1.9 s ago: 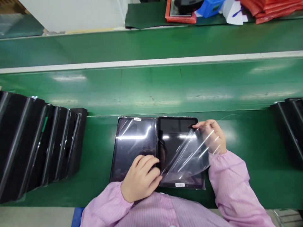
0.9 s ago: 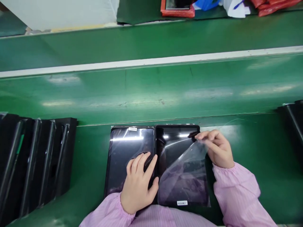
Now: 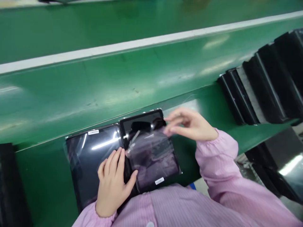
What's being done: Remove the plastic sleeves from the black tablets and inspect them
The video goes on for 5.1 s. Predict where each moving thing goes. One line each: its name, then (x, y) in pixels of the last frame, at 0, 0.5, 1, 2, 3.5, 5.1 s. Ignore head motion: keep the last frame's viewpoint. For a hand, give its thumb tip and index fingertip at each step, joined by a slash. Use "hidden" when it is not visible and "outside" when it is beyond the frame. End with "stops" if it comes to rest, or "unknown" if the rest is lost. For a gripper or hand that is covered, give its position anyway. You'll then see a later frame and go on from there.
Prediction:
black tablet: (150, 149) (150, 149) (150, 149) (141, 157) (105, 146) (89, 159)
black tablet: (98, 167) (98, 167) (98, 167) (94, 187) (109, 150) (84, 170)
clear plastic film: (151, 156) (147, 155) (150, 151) (138, 175) (90, 163) (53, 194)
left hand: (133, 169)/(124, 149) (135, 170)/(124, 150) (124, 175)/(101, 154) (63, 205)/(83, 179) (79, 134)/(102, 123) unknown
right hand: (170, 130)/(169, 123) (141, 115)/(134, 112) (177, 116)/(171, 111) (149, 160)/(150, 145) (28, 203)/(25, 161) (54, 165)/(40, 139)

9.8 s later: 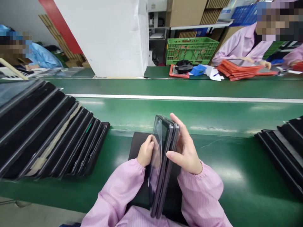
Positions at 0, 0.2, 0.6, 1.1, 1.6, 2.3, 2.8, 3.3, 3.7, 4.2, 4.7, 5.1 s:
black tablet: (160, 162) (160, 164) (158, 166) (156, 164) (159, 164) (159, 170) (160, 172) (162, 170) (157, 147) (161, 152) (169, 150) (175, 148)
black tablet: (168, 165) (167, 168) (165, 168) (163, 165) (166, 166) (169, 173) (170, 174) (174, 161) (166, 144) (173, 151) (186, 146) (197, 142)
clear plastic film: (158, 162) (158, 164) hidden hidden hidden hidden hidden (160, 170) (155, 148) (159, 153) (168, 150) (175, 148)
right hand: (164, 149)/(170, 114) (164, 149)/(167, 116) (166, 149)/(162, 119) (163, 147)/(163, 121) (167, 156)/(166, 120) (171, 156)/(166, 135) (167, 157)/(169, 139) (165, 183)/(176, 156) (160, 180)/(165, 129) (174, 158)/(170, 130) (177, 145)/(172, 127) (188, 150)/(188, 150)

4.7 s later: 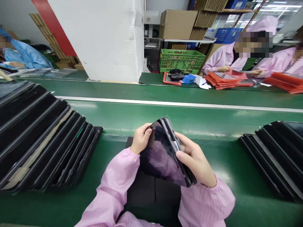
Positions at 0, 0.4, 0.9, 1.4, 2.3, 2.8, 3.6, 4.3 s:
black tablet: (163, 154) (168, 152) (162, 141) (160, 143) (167, 163) (146, 159) (151, 159) (150, 162)
black tablet: (178, 150) (188, 145) hidden hidden (181, 154) (152, 158) (158, 158) (156, 162)
clear plastic film: (162, 154) (168, 152) (162, 141) (160, 143) (167, 163) hidden hidden hidden
left hand: (151, 128)/(155, 128) (157, 130)/(158, 125) (136, 139)/(136, 140) (137, 139)/(137, 139) (161, 133)/(168, 121) (149, 133)/(153, 118) (151, 133)/(150, 118) (151, 135)/(151, 121)
right hand: (170, 149)/(165, 132) (180, 153)/(181, 154) (188, 138)/(183, 132) (178, 134)/(179, 133) (171, 153)/(172, 136) (154, 155)/(152, 131) (160, 152)/(154, 131) (156, 185)/(157, 136)

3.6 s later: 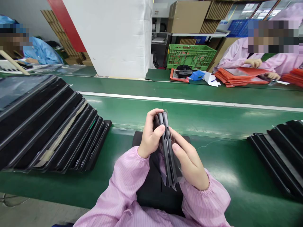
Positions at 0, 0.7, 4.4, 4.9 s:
black tablet: (164, 149) (163, 151) (165, 171) (168, 174)
black tablet: (170, 148) (168, 151) (174, 172) (178, 173)
right hand: (172, 143)/(166, 124) (167, 172)/(170, 127) (172, 160)/(170, 134) (180, 163)/(174, 144)

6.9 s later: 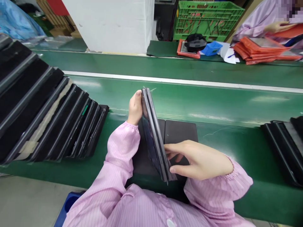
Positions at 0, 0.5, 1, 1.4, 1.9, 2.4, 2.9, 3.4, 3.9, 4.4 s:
black tablet: (153, 136) (148, 135) (148, 134) (147, 131) (149, 134) (152, 142) (155, 148) (158, 150) (159, 145) (166, 157)
black tablet: (159, 134) (153, 134) (153, 133) (152, 130) (155, 133) (158, 141) (161, 147) (165, 150) (165, 144) (174, 157)
clear plastic film: (151, 137) hidden hidden hidden hidden hidden hidden (154, 150) (155, 145) (163, 157)
left hand: (137, 91)/(147, 98) (136, 91)/(148, 97) (137, 90)/(148, 98) (137, 90)/(147, 98) (138, 90)/(149, 97) (140, 92)/(152, 97) (144, 95)/(157, 101) (149, 95)/(161, 100) (150, 92)/(159, 97) (158, 100)/(170, 106)
right hand: (170, 169)/(156, 156) (162, 176)/(153, 159) (163, 164)/(154, 158) (160, 157)/(154, 157) (165, 164)/(154, 156) (164, 175)/(159, 165) (161, 172)/(162, 163) (164, 133)/(166, 124) (167, 127)/(164, 118) (159, 149)/(160, 125)

